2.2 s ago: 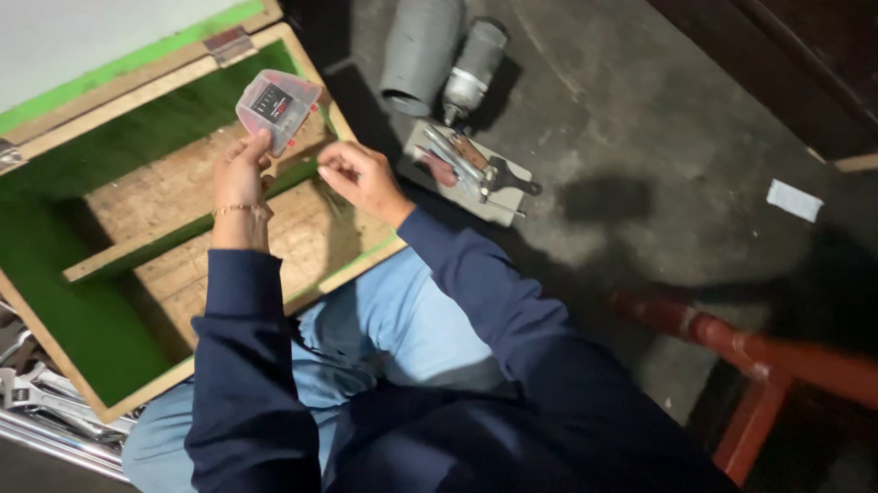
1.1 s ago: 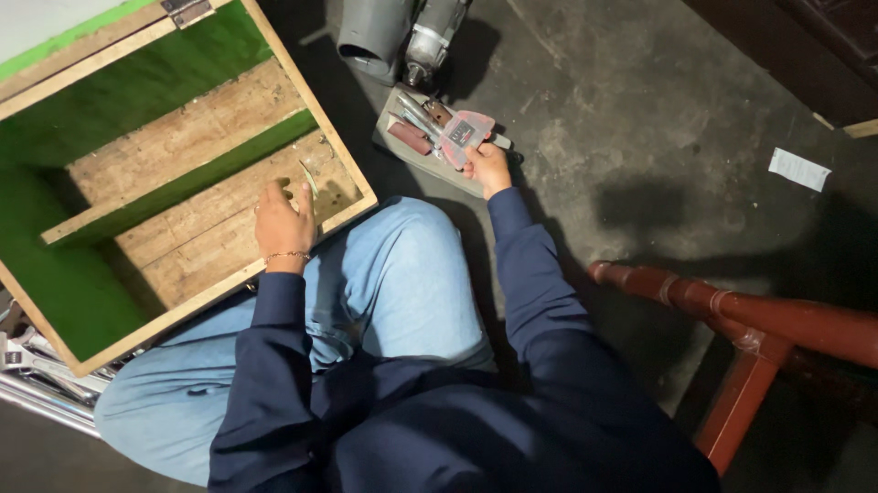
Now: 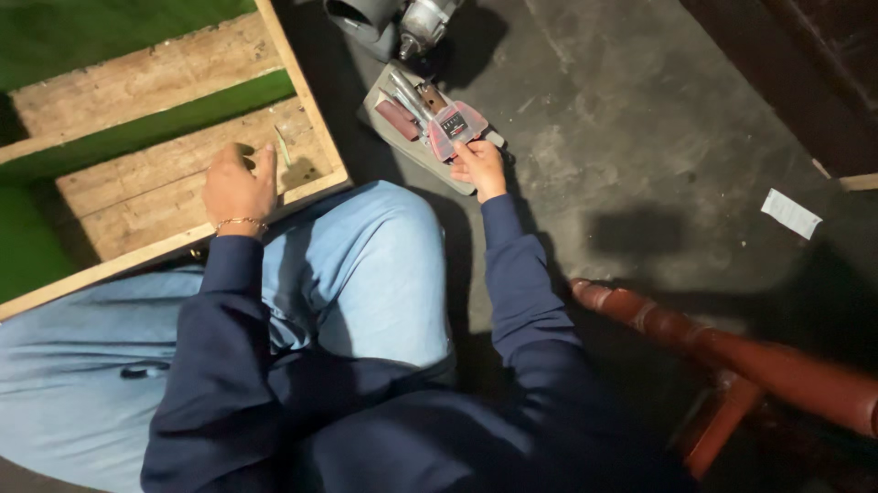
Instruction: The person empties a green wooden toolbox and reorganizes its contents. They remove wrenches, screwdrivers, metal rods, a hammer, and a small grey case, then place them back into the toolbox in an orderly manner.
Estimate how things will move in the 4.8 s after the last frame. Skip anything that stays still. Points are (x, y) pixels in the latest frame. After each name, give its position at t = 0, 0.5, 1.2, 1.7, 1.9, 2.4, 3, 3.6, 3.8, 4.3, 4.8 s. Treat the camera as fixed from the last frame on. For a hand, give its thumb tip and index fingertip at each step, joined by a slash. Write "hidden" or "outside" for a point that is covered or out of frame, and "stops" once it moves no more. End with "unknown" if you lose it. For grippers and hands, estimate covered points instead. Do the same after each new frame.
small clear plastic case with red trim: (456, 130) (461, 129) (467, 114) stops
chrome metal tube: outside outside outside outside outside outside outside outside outside (160, 170) (188, 170)
left hand: (270, 147)/(250, 156) (282, 154)/(265, 163) (206, 140)/(199, 131) outside outside (38, 357)/(29, 362) outside outside outside (97, 177)/(104, 171) (150, 175)/(153, 173)
right hand: (458, 144)/(458, 153) (478, 144)/(479, 153) (249, 138)/(258, 139) (91, 211)/(107, 204) (99, 210)/(121, 204) (86, 213)/(109, 207) (76, 222)/(101, 215) (63, 118)/(61, 117) (110, 54)/(104, 74) (267, 116)/(271, 120) (286, 120)/(286, 118)

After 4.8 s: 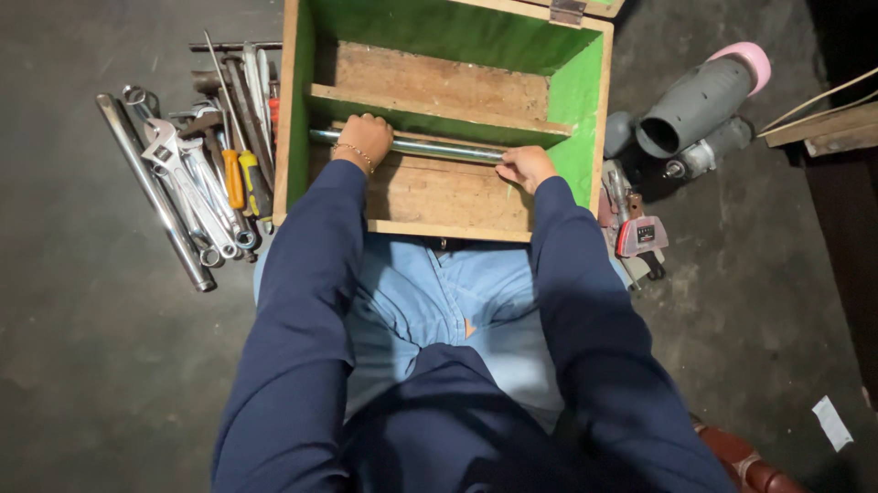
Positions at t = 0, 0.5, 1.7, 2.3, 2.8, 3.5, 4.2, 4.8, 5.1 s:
chrome metal tube: (155, 192) (155, 192) (129, 171) (136, 164) (93, 128) (405, 163) (429, 171) (421, 165) (419, 161)
left hand: (381, 135)/(381, 133) (377, 128)/(374, 127) (164, 214)/(144, 214) (171, 211)/(160, 214) (146, 214)/(129, 207) (316, 206)/(323, 178) (393, 157)/(396, 155) (391, 154)/(391, 152) (387, 149)/(387, 146)
right hand: (504, 154)/(503, 151) (509, 152)/(508, 143) (443, 145)/(444, 142) (221, 189)/(220, 179) (204, 150)/(200, 135) (530, 130)/(515, 126) (530, 178)/(527, 176) (516, 177)/(512, 169) (517, 175)/(516, 164)

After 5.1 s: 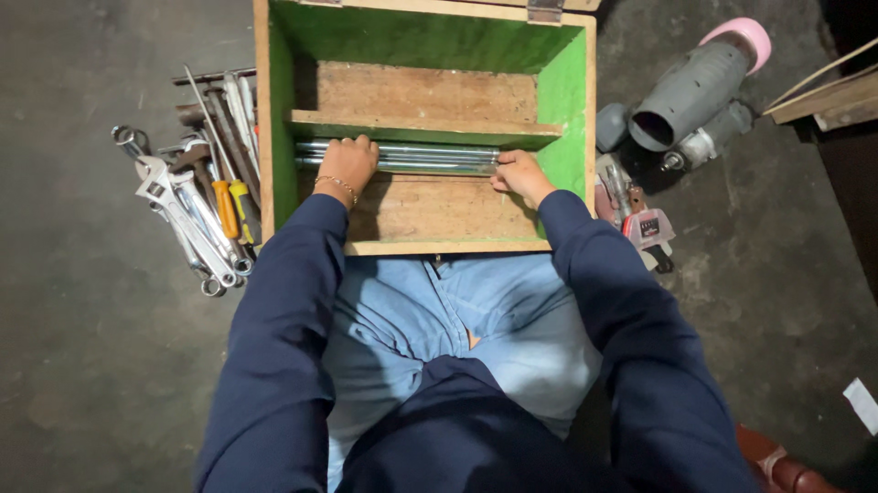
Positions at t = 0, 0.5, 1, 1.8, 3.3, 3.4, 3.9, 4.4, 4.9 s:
chrome metal tube: (398, 164) (388, 169) (365, 159) (360, 177) stops
dark rusty chisel: (233, 148) (233, 148) (233, 148) (233, 148) (233, 148) (233, 148) (203, 144) (78, 158) (277, 147)
left hand: (363, 156)/(364, 153) (355, 137)/(359, 133) (182, 167)/(171, 169) (217, 261)/(192, 263) (242, 126)/(225, 122) (244, 127)/(230, 126) (219, 143)/(182, 121) (77, 108)/outside (249, 131)/(197, 112)
right hand: (498, 170)/(498, 158) (491, 157)/(502, 143) (435, 178)/(439, 169) (141, 265)/(131, 257) (185, 128)/(180, 124) (189, 129)/(184, 127) (198, 122)/(193, 120) (153, 154)/(137, 128) (346, 169)/(335, 144)

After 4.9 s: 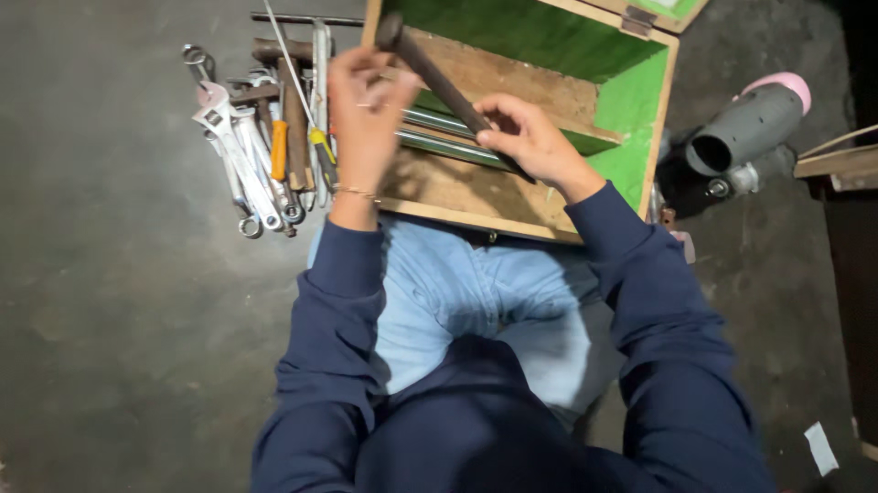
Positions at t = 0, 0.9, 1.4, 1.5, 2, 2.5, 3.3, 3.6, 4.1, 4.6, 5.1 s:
dark rusty chisel: (457, 101) (457, 167) (442, 151) (435, 149) (416, 149) stops
orange-handled screwdriver: (279, 144) (279, 144) (279, 144) (279, 144) (279, 144) (294, 136) (410, 98) (475, 144) (420, 182) (419, 178) (423, 173)
left hand: (410, 80)/(369, 48) (428, 105)/(424, 90) (399, 89)/(394, 71) (381, 86)/(377, 68) (279, 127)/(267, 117) (300, 150)/(288, 149) (404, 130)/(387, 95) (409, 100)/(398, 78) (366, 89)/(359, 77) (345, 87)/(340, 76) (273, 127)/(264, 118)
right hand: (479, 140)/(472, 114) (465, 184)/(464, 169) (452, 167)/(451, 159) (453, 166)/(450, 156) (438, 157)/(439, 140) (346, 87)/(350, 75) (412, 106)/(404, 83) (477, 159)/(475, 138) (425, 188)/(425, 179) (423, 182)/(424, 174) (411, 154)/(419, 141)

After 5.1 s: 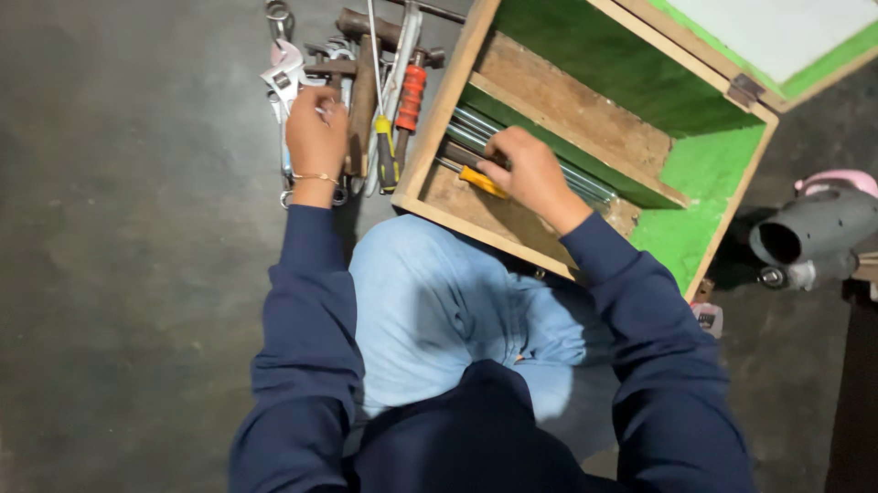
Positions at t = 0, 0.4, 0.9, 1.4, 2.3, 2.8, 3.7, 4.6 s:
small rusty hammer: (335, 79) (335, 79) (323, 69) (477, 105) (623, 239) (613, 231) (607, 228) (636, 234)
left hand: (339, 106)/(332, 94) (340, 138)/(327, 126) (340, 127)/(326, 113) (422, 162)/(429, 137) (586, 218)/(586, 217) (581, 214)/(579, 213) (580, 205)/(576, 204) (326, 124)/(326, 117)
right hand: (482, 166)/(493, 155) (391, 122)/(396, 111) (365, 116)/(376, 104) (517, 95)/(500, 84) (705, 244)/(708, 243) (690, 239)/(697, 239) (690, 234)/(698, 238) (532, 155)/(535, 150)

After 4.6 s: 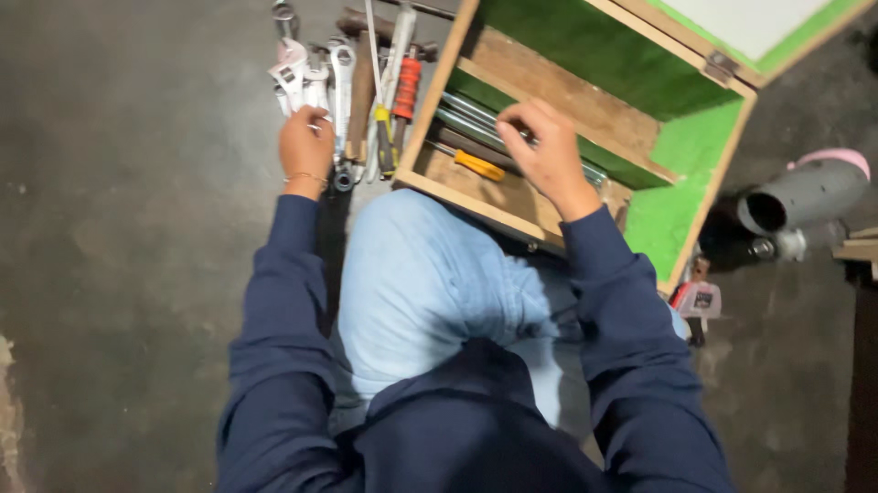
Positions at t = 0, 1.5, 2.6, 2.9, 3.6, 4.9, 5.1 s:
long yellow and black screwdriver: (381, 115) (445, 39) (534, 214) (527, 210) (530, 219) stops
large wooden-handled hammer: (366, 38) (366, 38) (366, 38) (366, 38) (366, 36) (603, 117) (639, 181)
left hand: (324, 120)/(325, 115) (446, 84)/(408, 55) (453, 93)/(444, 79) (369, 68)/(362, 59) (367, 120)/(346, 98) (482, 180)/(501, 134) (522, 211)/(547, 173)
right hand: (502, 128)/(505, 124) (442, 57)/(443, 29) (548, 209)/(546, 201) (535, 204)/(534, 194) (479, 107)/(480, 88) (617, 160)/(619, 126) (638, 219)/(640, 194)

